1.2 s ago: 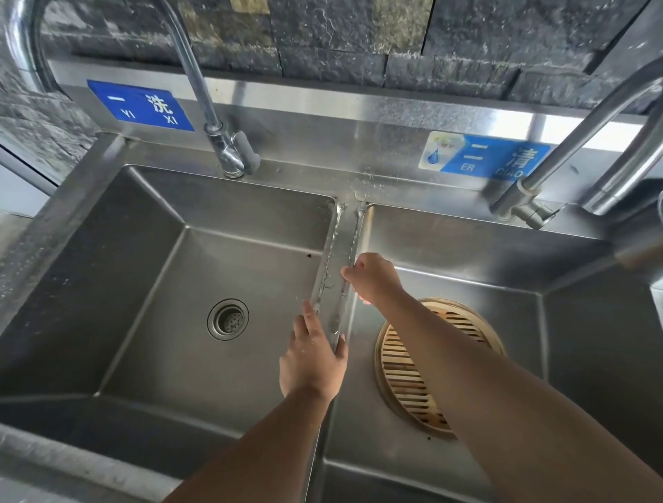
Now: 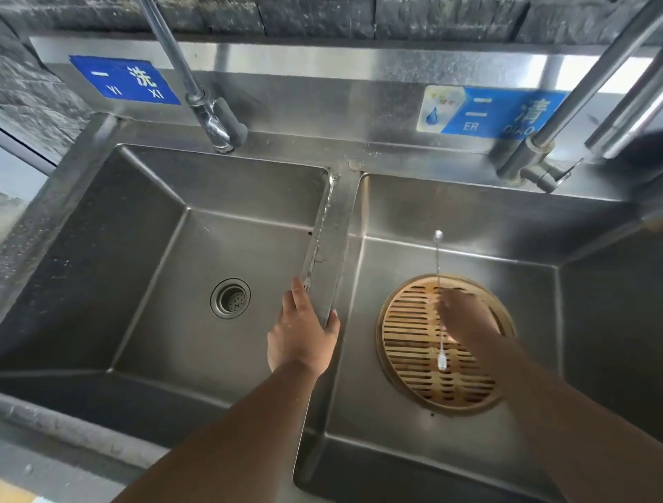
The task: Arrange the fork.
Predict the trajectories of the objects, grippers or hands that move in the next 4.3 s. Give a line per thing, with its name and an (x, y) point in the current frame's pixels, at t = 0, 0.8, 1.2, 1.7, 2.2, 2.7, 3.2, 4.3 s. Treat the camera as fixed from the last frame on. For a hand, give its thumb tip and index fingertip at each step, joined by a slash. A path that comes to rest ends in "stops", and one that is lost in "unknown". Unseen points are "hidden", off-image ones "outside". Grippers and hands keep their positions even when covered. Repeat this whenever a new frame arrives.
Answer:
long twisted metal fork-spoon: (440, 301) (456, 343) stops
long twisted metal fork-spoon: (320, 230) (320, 230) (320, 230) (320, 230) (320, 230) (330, 232) (381, 256) (423, 341)
right hand: (445, 299)/(442, 308) (462, 348)/(455, 353) (463, 348)/(457, 353) (448, 310)/(451, 317) (329, 227)/(352, 246) (325, 235)/(348, 245) (385, 256)/(382, 269) (425, 353)/(424, 345)

